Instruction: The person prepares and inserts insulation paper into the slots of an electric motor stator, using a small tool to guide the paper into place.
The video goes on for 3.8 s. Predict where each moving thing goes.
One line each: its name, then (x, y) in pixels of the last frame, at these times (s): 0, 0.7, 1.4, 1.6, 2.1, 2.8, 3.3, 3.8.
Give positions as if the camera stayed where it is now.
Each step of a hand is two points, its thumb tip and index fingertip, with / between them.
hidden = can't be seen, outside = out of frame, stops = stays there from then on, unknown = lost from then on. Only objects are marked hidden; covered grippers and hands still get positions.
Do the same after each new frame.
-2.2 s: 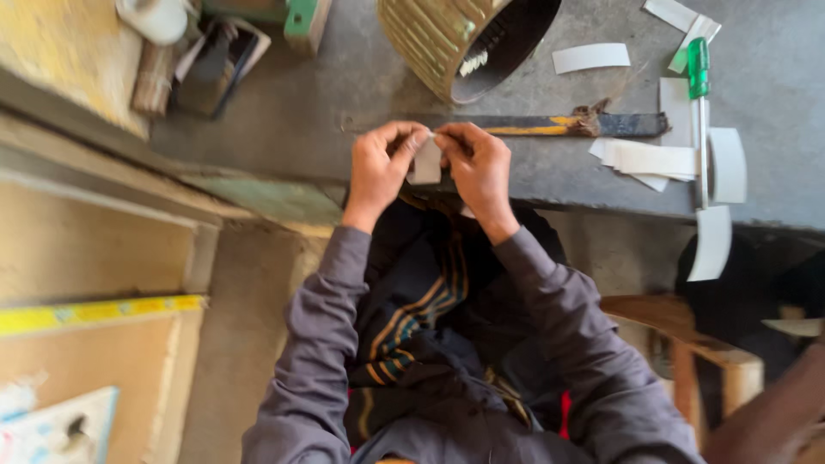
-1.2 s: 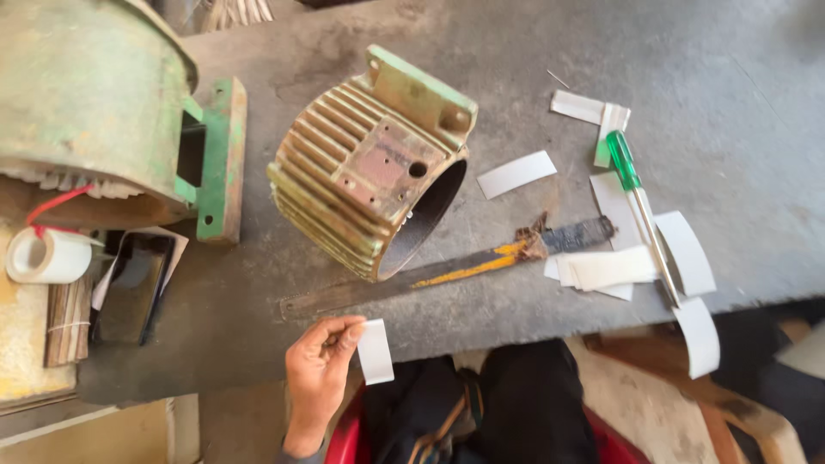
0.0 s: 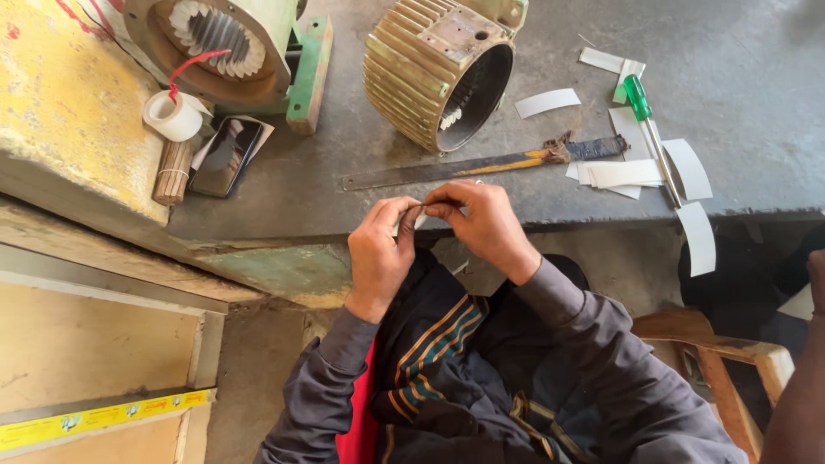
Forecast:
white insulation paper strip: (418, 217) (375, 214) (371, 217) (370, 215) (367, 213) (378, 199) stops
hacksaw blade with taped handle: (487, 166) (516, 164) (467, 171) stops
bunch of white paper strips: (621, 174) (621, 174) (621, 174) (621, 174) (621, 174) (621, 174) (628, 172) (638, 172)
curved white paper strip: (699, 238) (699, 238) (699, 241) (740, 239) (672, 167) (682, 151) (683, 157) hidden
curved white paper strip: (688, 169) (688, 169) (688, 169) (688, 169) (668, 165) (681, 145) (686, 152) hidden
left hand: (417, 207)/(413, 201) (425, 217)/(420, 210) (465, 235)/(428, 201) (466, 238)/(431, 202) (460, 234)/(424, 199) (461, 215)/(435, 180) (615, 184)/(608, 162) (618, 168)/(631, 158)
right hand: (428, 207)/(431, 195) (460, 182)/(448, 159) (731, 232)/(749, 221) (768, 241)/(771, 232) (709, 152)/(714, 151) (704, 157)/(712, 144) (709, 154)/(722, 143) (655, 141)/(669, 133)

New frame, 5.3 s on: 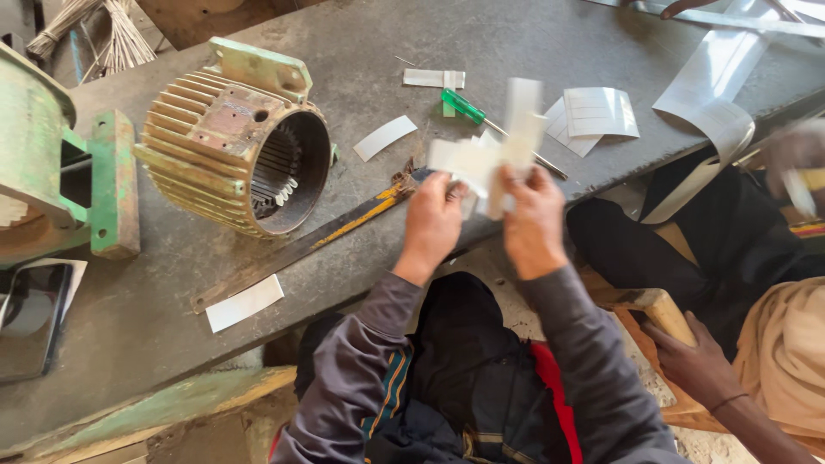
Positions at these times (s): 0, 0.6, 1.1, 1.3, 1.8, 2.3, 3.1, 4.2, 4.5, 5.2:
bunch of white paper strips: (490, 155) (424, 96) (373, 131) (374, 132) (406, 113) (399, 174) (404, 186) (309, 260) (135, 275) (142, 253)
curved white paper strip: (384, 137) (388, 133) (411, 166) (410, 199) (371, 181) (372, 161) hidden hidden hidden hidden
left hand: (464, 186)/(458, 175) (377, 151)/(367, 129) (416, 162)/(390, 150) (401, 156)/(392, 156) (348, 179)/(363, 173) (371, 194)/(375, 170) (388, 221)/(375, 185) (247, 307)/(253, 274) (103, 290)/(96, 276) (104, 264)/(54, 252)
right hand: (509, 169)/(508, 161) (428, 104)/(425, 80) (386, 141)/(376, 103) (388, 145)/(379, 109) (409, 150)/(403, 120) (389, 207)/(413, 160) (399, 216)/(400, 167) (356, 264)/(342, 225) (366, 272)/(354, 239) (368, 303)/(356, 275)

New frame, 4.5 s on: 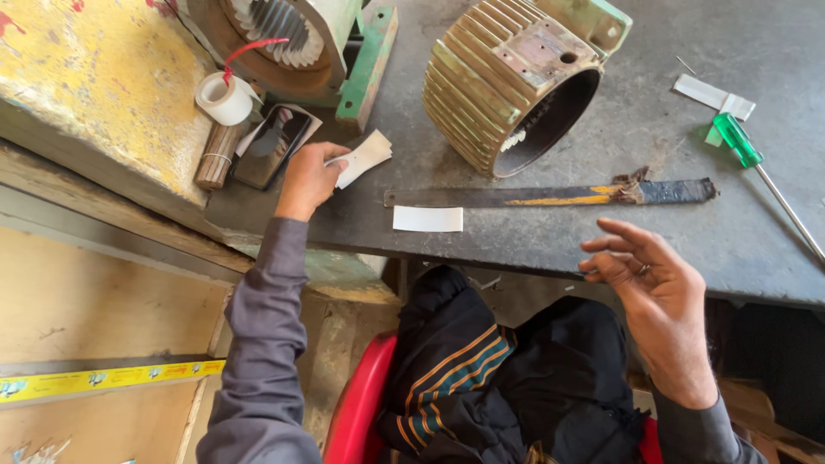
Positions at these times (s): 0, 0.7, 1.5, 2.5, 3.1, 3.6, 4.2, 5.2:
white insulation paper strip: (428, 219) (428, 219) (428, 219) (430, 231) (445, 247) (437, 239) (373, 243) (398, 251)
hacksaw blade with taped handle: (552, 196) (552, 196) (552, 196) (568, 193) (577, 187) (577, 187) (483, 200) (538, 229)
green-handled screwdriver: (771, 186) (771, 186) (771, 186) (771, 186) (771, 186) (770, 154) hidden hidden
bunch of white paper strips: (361, 157) (372, 143) (349, 152) stops
left hand: (348, 158)/(348, 144) (352, 138)/(333, 112) (308, 141)/(305, 134) (482, 257)/(467, 228) (487, 262)/(489, 243) (470, 246)/(470, 238) (383, 247)/(378, 236) (419, 264)/(417, 256)
right hand: (602, 257)/(602, 222) (571, 285)/(568, 254) (592, 309)/(586, 281) (489, 214)/(494, 185) (540, 214)/(537, 191) (778, 157)/(789, 140) (422, 238)/(409, 208) (471, 231)/(470, 223)

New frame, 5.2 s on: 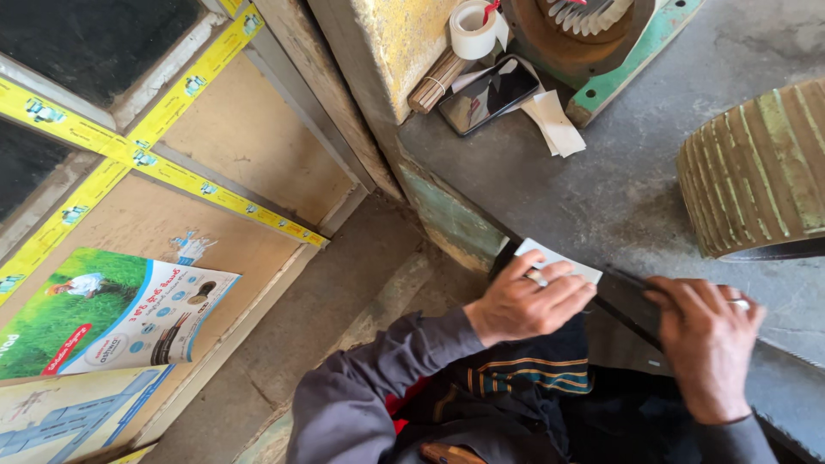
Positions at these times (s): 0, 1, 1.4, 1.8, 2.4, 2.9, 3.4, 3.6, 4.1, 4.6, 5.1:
white insulation paper strip: (558, 262) (605, 282) (614, 276) (615, 280) (621, 273) (628, 265) (624, 273) stops
hacksaw blade with taped handle: (780, 361) outside outside outside outside outside outside outside outside outside outside
left hand: (585, 294)/(588, 286) (645, 344)/(646, 299) (646, 344)/(650, 300) (647, 344)/(649, 301) (651, 339)/(652, 296) (631, 291)/(646, 269) (654, 273)/(645, 245) (649, 268)/(642, 245) (649, 269)/(637, 242) (654, 269)/(642, 227) (650, 269)/(639, 241)
right hand: (653, 292)/(657, 283) (667, 296)/(673, 282) (663, 294)/(670, 277) (668, 290)/(672, 275) (678, 277)/(684, 268) (683, 288)/(683, 278) (680, 304)/(675, 271) (670, 308)/(670, 267) (663, 311)/(658, 271) (671, 291)/(669, 274) (664, 305)/(657, 266)

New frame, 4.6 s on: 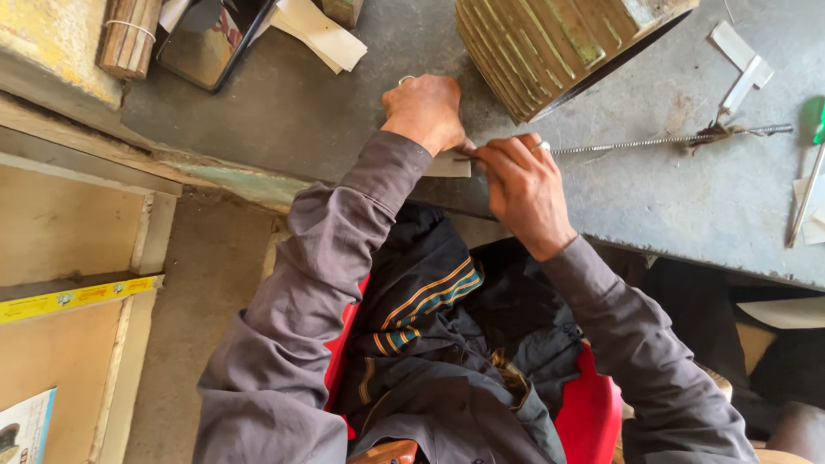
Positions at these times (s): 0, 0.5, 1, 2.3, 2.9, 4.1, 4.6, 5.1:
white insulation paper strip: (446, 166) (444, 170) (449, 170) (442, 170) (446, 168) (453, 161) (436, 183) (433, 184)
hacksaw blade with taped handle: (625, 146) (618, 139) (609, 154) (612, 162) (619, 167) (635, 192) (651, 203) (638, 196)
left hand: (471, 150)/(446, 111) (468, 153)/(449, 127) (471, 153)/(450, 122) (449, 139)/(446, 114) (452, 145)/(444, 116) (477, 134)/(463, 111) (482, 253)/(470, 197) (498, 259)/(472, 200)
right hand: (487, 169)/(477, 153) (488, 185)/(466, 149) (489, 204)/(469, 170) (480, 171)/(467, 155) (481, 161)/(477, 150) (481, 172)/(481, 158) (488, 184)/(492, 177) (480, 174)/(487, 162)

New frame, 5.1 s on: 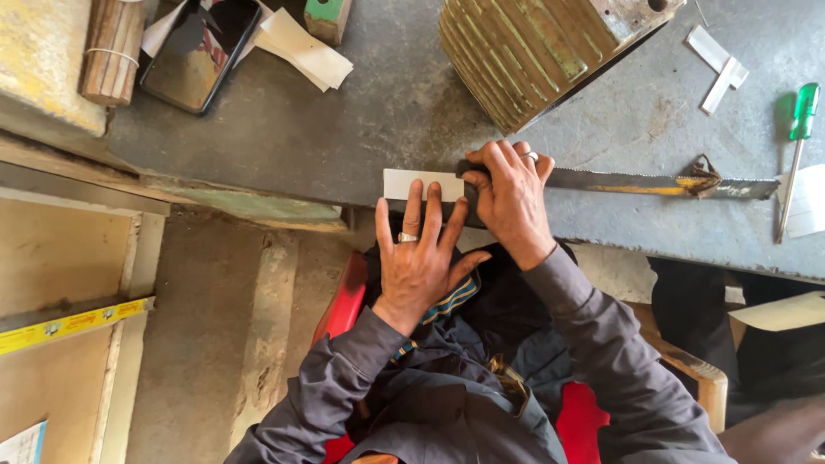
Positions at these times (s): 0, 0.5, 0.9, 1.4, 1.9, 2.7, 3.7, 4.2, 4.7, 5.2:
white insulation paper strip: (423, 184) (422, 183) (447, 219) (455, 265) (443, 206) (418, 155) (401, 186) (405, 164) (412, 179) (416, 176)
hacksaw blade with taped handle: (619, 183) (620, 185) (645, 211) (659, 218) (659, 218) (649, 210) (652, 217) (671, 211) (656, 211) (641, 199)
left hand: (491, 253)/(461, 198) (479, 248)/(461, 195) (451, 261)/(459, 252) (423, 268)/(442, 275) (447, 206)/(457, 181) (420, 151)/(413, 142) (445, 206)/(435, 197) (433, 205)/(428, 201) (482, 222)/(450, 177) (473, 228)/(455, 198)
right hand: (468, 172)/(473, 160) (478, 158)/(479, 144) (503, 202)/(500, 169) (482, 240)/(484, 204) (457, 214)/(479, 156) (472, 176)/(483, 153) (472, 179)/(478, 159) (473, 177)/(481, 157) (464, 172)/(468, 161) (456, 171)/(461, 148)

